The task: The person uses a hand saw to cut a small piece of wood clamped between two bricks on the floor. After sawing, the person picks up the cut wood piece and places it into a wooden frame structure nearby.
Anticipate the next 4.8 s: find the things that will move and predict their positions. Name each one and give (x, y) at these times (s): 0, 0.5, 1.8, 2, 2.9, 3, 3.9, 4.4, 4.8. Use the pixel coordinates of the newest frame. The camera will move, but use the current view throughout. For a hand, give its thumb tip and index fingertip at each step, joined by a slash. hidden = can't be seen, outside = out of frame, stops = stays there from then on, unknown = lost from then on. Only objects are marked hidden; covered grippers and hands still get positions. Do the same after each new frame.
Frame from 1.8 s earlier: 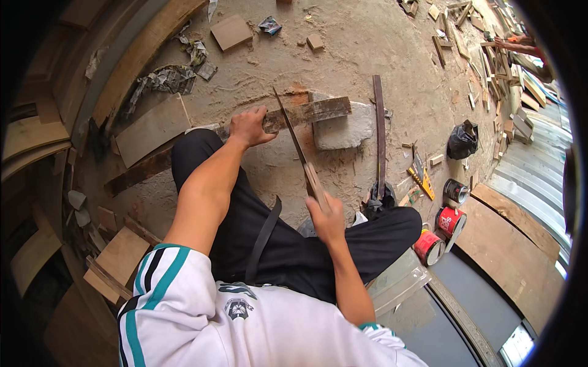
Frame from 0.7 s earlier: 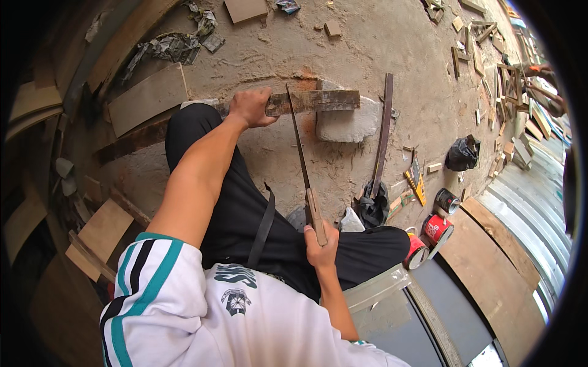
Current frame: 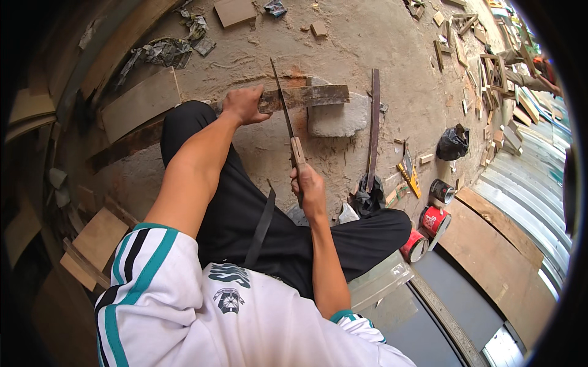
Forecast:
hand saw with wooden handle: (290, 131) (294, 133) (298, 145) (286, 112) (297, 154) (292, 123) (293, 144) (292, 146) (294, 130)
left hand: (269, 114)/(258, 93) (268, 115)/(257, 95) (270, 111)/(259, 87) (271, 124)/(259, 105) (270, 119)/(258, 100) (272, 115)/(260, 96) (268, 114)/(255, 96) (267, 114)/(256, 96) (271, 115)/(260, 92)
right hand: (299, 167)/(294, 177) (309, 162)/(304, 185) (307, 180)/(304, 193) (295, 156)/(293, 167) (309, 194)/(308, 208) (301, 163)/(298, 182) (307, 185)/(304, 204) (304, 185)/(299, 204) (302, 161)/(297, 179)

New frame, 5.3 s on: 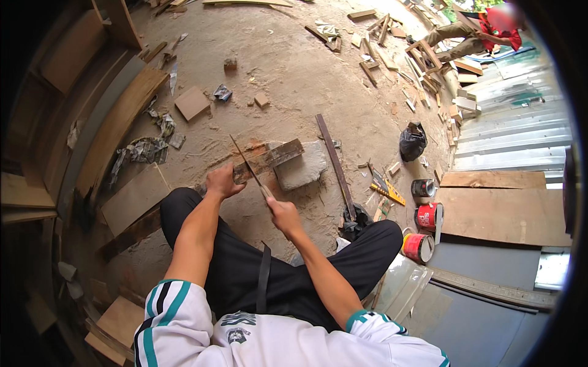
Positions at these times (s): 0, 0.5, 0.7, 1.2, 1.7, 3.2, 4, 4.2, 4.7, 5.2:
hand saw with wooden handle: (255, 178) (272, 211) (252, 176) (265, 204) (259, 197) (265, 196) (276, 220) (266, 202) (257, 187) (274, 221)
left hand: (243, 185)/(229, 172) (239, 185)/(224, 172) (242, 184)/(226, 171) (239, 184)/(224, 172) (238, 186)/(223, 174) (225, 162)/(221, 175) stops
right hand: (271, 198)/(273, 215) (294, 238)/(297, 258) (271, 200)/(277, 217) (284, 231)/(288, 250) (271, 216)/(275, 233) (285, 232)/(288, 235) (292, 253)/(295, 255) (286, 241)/(288, 243) (272, 227)/(269, 223) (287, 251)/(284, 244)

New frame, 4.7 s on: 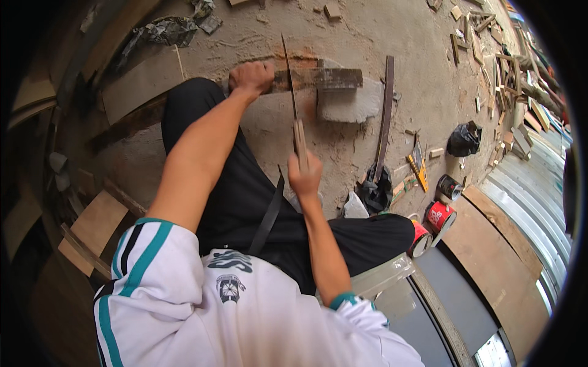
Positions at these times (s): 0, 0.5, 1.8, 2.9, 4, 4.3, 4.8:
hand saw with wooden handle: (295, 108) (300, 157) (294, 105) (302, 155) (296, 117) (293, 100) (294, 107)
left hand: (267, 64)/(259, 76) (264, 64)/(255, 78) (266, 61)/(256, 75) (259, 67)/(247, 83) (266, 66)/(256, 78) stops
right hand: (293, 160)/(292, 154) (300, 197)/(300, 187) (298, 183)/(301, 184) (304, 205)/(304, 204) (306, 140)/(300, 164) stops

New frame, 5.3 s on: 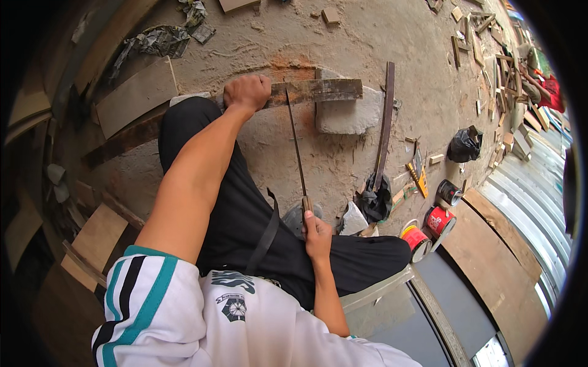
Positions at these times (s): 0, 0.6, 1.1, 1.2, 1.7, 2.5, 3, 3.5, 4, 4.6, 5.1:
hand saw with wooden handle: (300, 168) (293, 105) (295, 149) (295, 147) (295, 106) (291, 113) (295, 150) (294, 131) (291, 110) (295, 134) (291, 96)
right hand: (306, 203)/(304, 224) (297, 149)/(294, 172) (302, 193)/(300, 214) (303, 195)/(300, 215) (299, 150)/(296, 171) (294, 152)/(292, 167) (304, 199)/(300, 214) (303, 176)/(302, 196) (299, 150)/(292, 171) (305, 179)/(302, 200) (300, 138)/(297, 164)

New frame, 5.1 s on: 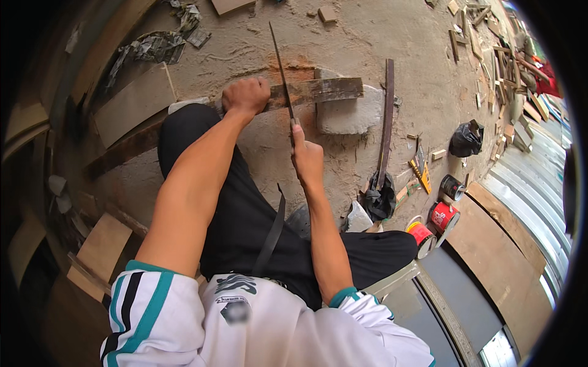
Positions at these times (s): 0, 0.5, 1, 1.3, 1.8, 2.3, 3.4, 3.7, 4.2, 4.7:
hand saw with wooden handle: (288, 97) (294, 141) (292, 124) (297, 152) (287, 97) (294, 136) (290, 132) (287, 110) (295, 162) (290, 128)
right hand: (299, 139)/(298, 165) (305, 184)/(303, 205) (304, 165)/(303, 186) (309, 196)/(305, 215) (301, 143)/(297, 159) (303, 184)/(304, 199) (299, 171)/(299, 189) (295, 150)/(292, 170) (305, 192)/(302, 209) (302, 170)/(305, 189)

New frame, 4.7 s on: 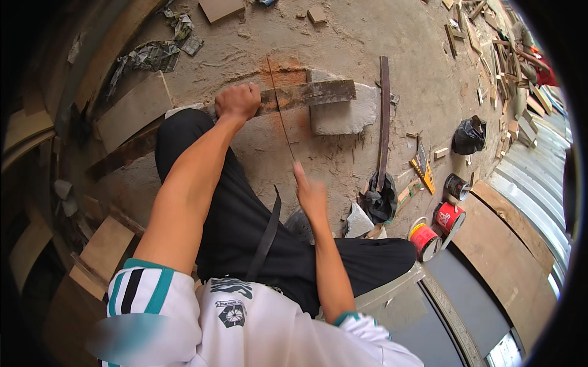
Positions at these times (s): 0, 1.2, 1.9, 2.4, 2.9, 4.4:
hand saw with wooden handle: (284, 130) (280, 105) (280, 104) (283, 134) (289, 148) (289, 163)
right hand: (296, 173)/(301, 192) (289, 146)/(284, 166) (290, 145)/(289, 169) (295, 177)/(295, 204) (299, 188)/(299, 210) (303, 191)/(300, 215)

